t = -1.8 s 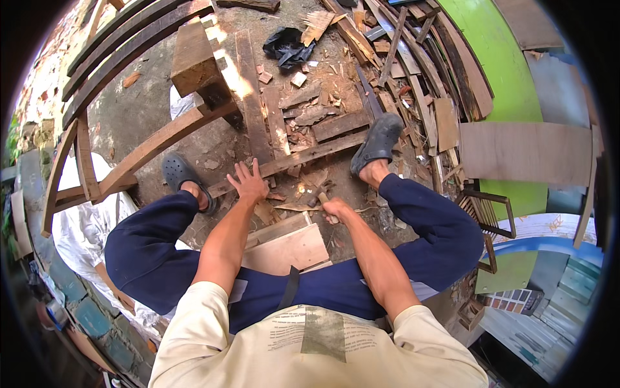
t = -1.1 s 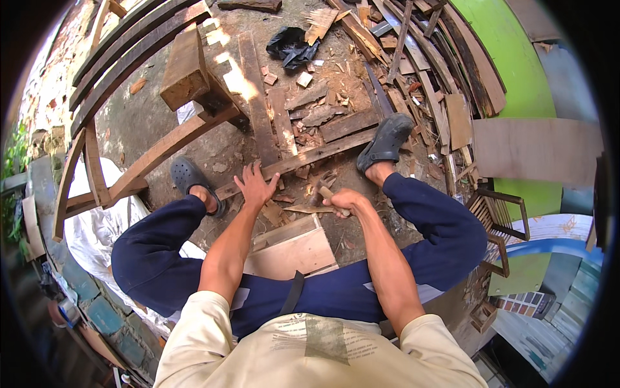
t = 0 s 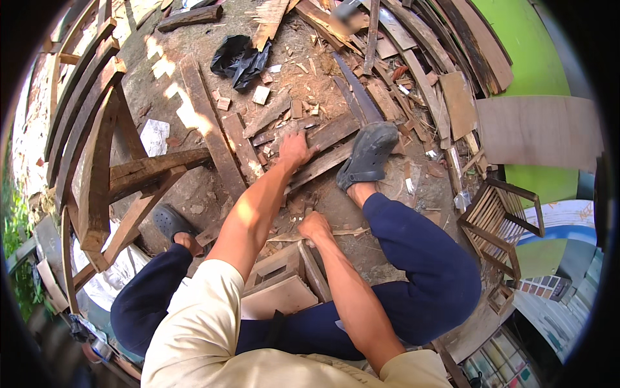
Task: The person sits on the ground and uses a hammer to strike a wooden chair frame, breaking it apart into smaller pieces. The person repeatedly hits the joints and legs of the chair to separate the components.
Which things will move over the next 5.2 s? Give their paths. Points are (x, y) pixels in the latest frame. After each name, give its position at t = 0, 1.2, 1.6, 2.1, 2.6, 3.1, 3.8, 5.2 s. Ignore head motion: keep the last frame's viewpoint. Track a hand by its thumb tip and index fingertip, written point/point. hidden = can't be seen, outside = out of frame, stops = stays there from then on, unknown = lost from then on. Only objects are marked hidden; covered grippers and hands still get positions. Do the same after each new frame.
hammer with wooden handle: (310, 215) (313, 201) (323, 206) (327, 194) (320, 189) (322, 175) (303, 171) (295, 173)
short dark wooden block: (328, 134) (259, 195) (269, 195) (271, 190) (262, 203) (269, 197) (269, 195) (270, 190)
left hand: (317, 151)/(301, 132) (290, 203)/(255, 196) (292, 198)/(265, 190) (280, 173)/(257, 168) (279, 167)/(296, 165) (284, 189)/(254, 181) (268, 175)/(249, 165) (263, 174)/(248, 164)
right hand: (304, 228)/(305, 226) (308, 216)/(311, 215) (321, 210)/(327, 214) (335, 202)/(357, 190) (335, 187)/(353, 207) (329, 196)/(340, 199) (321, 189)/(324, 173) (318, 181)/(323, 164)

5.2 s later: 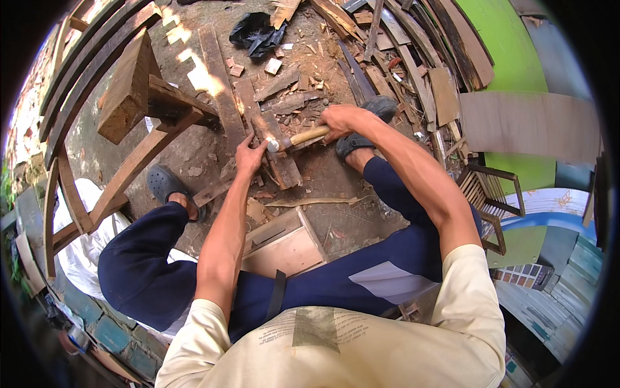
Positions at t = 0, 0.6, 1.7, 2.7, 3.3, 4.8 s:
hammer with wooden handle: (302, 138) (297, 140) (310, 144) (298, 140) (293, 143) (294, 124)
flat brown board with white marks: (249, 105) (249, 105) (249, 105) (249, 105) (249, 105) (333, 143)
left hand: (267, 141)/(251, 133) (252, 133)/(254, 130) (322, 146)/(320, 131) (316, 146)/(313, 133) (293, 151)/(288, 143) (302, 137)/(290, 121)
right hand: (324, 145)/(328, 132) (304, 141)/(323, 130) (382, 92)/(359, 74) (325, 91)/(306, 82) (276, 97)/(260, 90) (325, 173)/(353, 158)

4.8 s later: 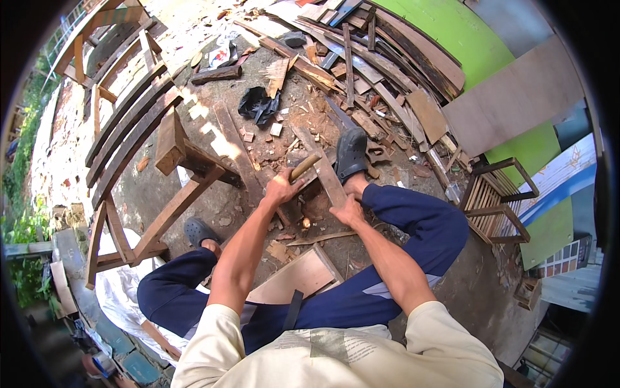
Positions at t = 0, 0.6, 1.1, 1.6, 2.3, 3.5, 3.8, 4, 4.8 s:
hammer with wooden handle: (296, 172) (287, 172) (301, 174) (300, 174) (305, 180) (303, 184) stops
flat brown board with white marks: (329, 180) (315, 183) (324, 182) (328, 189) (376, 166) (341, 179) (334, 173) (372, 157) (380, 149)
left hand: (304, 180)/(294, 170) (275, 193)/(278, 172) (311, 191)/(300, 171) (312, 182)/(300, 183) (313, 188)/(308, 178) (308, 195)/(306, 185) stops
right hand: (331, 208)/(354, 192) (306, 217)/(332, 198) (321, 211)/(339, 198) (329, 216)/(345, 202) (374, 184)/(373, 187) (353, 207)/(359, 193) (356, 198)/(365, 184) (369, 183)/(374, 175) (366, 184)/(376, 175)

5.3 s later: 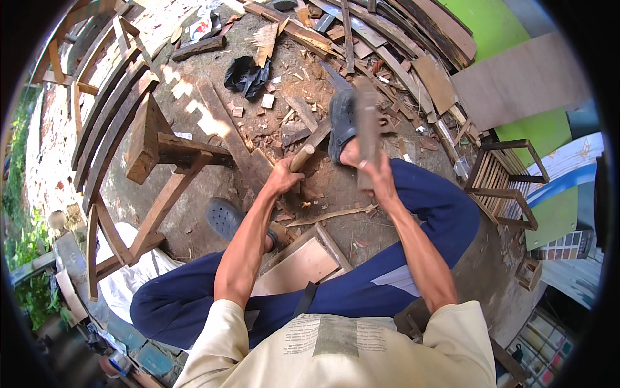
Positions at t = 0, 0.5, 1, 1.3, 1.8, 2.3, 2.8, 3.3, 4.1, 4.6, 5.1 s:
hammer with wooden handle: (295, 165) (294, 165) (294, 167) (293, 167) (282, 161) (283, 159) (261, 166) (263, 169) (269, 178) (272, 174) (278, 171)
flat brown board with white marks: (367, 134) (347, 145) (393, 125) (376, 131) (352, 135) (335, 192) (332, 198) (332, 202) (322, 220) stops
left hand: (302, 175)/(301, 164) (301, 181)/(301, 167) (300, 181)/(298, 164) (301, 180)/(299, 163) (278, 177)/(280, 158) (283, 189)/(273, 175) (266, 193)/(258, 180) (268, 195)/(258, 183) (274, 196)/(248, 186) (282, 194)/(256, 191) (285, 191)/(254, 186)
right hand: (359, 172)/(370, 149) (359, 184)/(368, 160) (371, 161)/(381, 146) (369, 171)/(380, 151) (352, 173)/(368, 152) (337, 214)/(353, 190) (340, 219)/(350, 193) (343, 230)/(350, 204) (254, 173)/(263, 170) (269, 144)/(273, 147) (283, 133)/(286, 138)

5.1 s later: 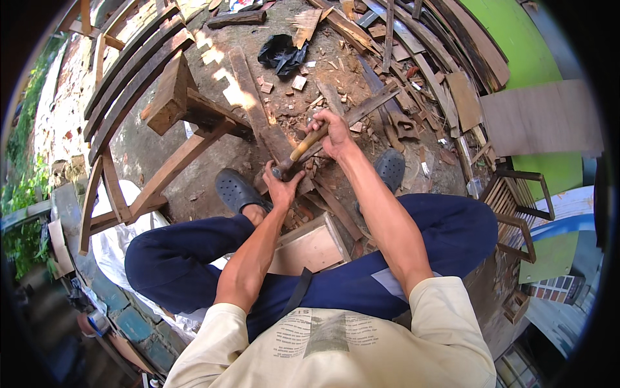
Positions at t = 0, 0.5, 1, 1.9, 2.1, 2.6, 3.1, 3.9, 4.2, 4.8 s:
hammer with wooden handle: (301, 150) (304, 153) (310, 146) (311, 146) (314, 144) (316, 144) (307, 148) (315, 161) (320, 154) (331, 147)
flat brown board with white marks: (338, 209) (338, 209) (332, 202) (370, 194) (416, 162) (379, 152) (348, 156) (423, 143) (420, 145) (431, 116)
left hand: (303, 172)/(272, 161) (296, 162)/(280, 138) (329, 155)/(317, 151) (322, 158)/(312, 154) (321, 156)/(311, 154) (322, 154)/(316, 152) (315, 157)/(311, 151) (320, 172)/(318, 163) (324, 167)/(323, 156) (334, 159)/(332, 147)
right hand: (316, 113)/(318, 118) (315, 126)/(313, 133) (328, 202)/(340, 202) (360, 204)/(367, 201) (409, 165)/(403, 169) (381, 173)/(379, 165) (365, 192)/(377, 168) (410, 152)/(415, 148) (409, 164)/(418, 152) (424, 135)/(433, 127)

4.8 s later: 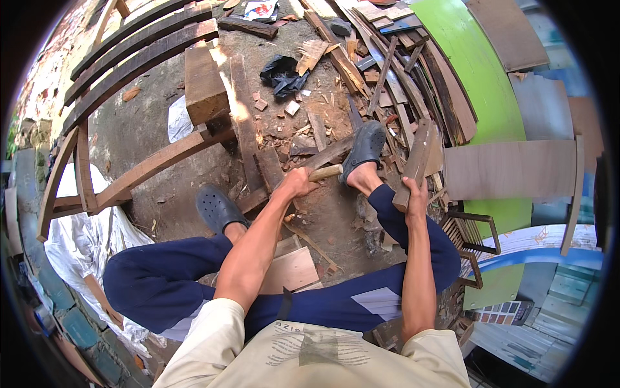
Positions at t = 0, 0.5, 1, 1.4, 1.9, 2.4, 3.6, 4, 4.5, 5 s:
hammer with wooden handle: (315, 176) (322, 181) (315, 188) (315, 190) (315, 188) (313, 189) (295, 177) (291, 181) (287, 191) (268, 198)
short dark wooden block: (272, 172) (272, 172) (272, 172) (272, 172) (272, 172) (272, 172) (272, 172) (272, 172) (272, 172) (259, 183)
flat brown board with white marks: (415, 165) (380, 191) (375, 193) (375, 192) (397, 192) (345, 206) (338, 219) stops
left hand: (316, 187)/(315, 175) (324, 192)/(320, 181) (316, 195)/(315, 184) (317, 197)/(316, 184) (318, 198)/(317, 187) (318, 198)/(317, 188) (280, 186)/(265, 179) (273, 185)/(263, 182) (253, 169)/(249, 174) (252, 182)/(242, 176)
right hand: (405, 179)/(410, 173) (373, 213)/(383, 199) (369, 215)/(377, 196) (370, 215)/(378, 197) (378, 208)/(382, 199) (353, 227)/(364, 208) (342, 183)/(355, 174) (319, 170)/(319, 166) (306, 211)/(305, 205) (276, 211)/(280, 212)

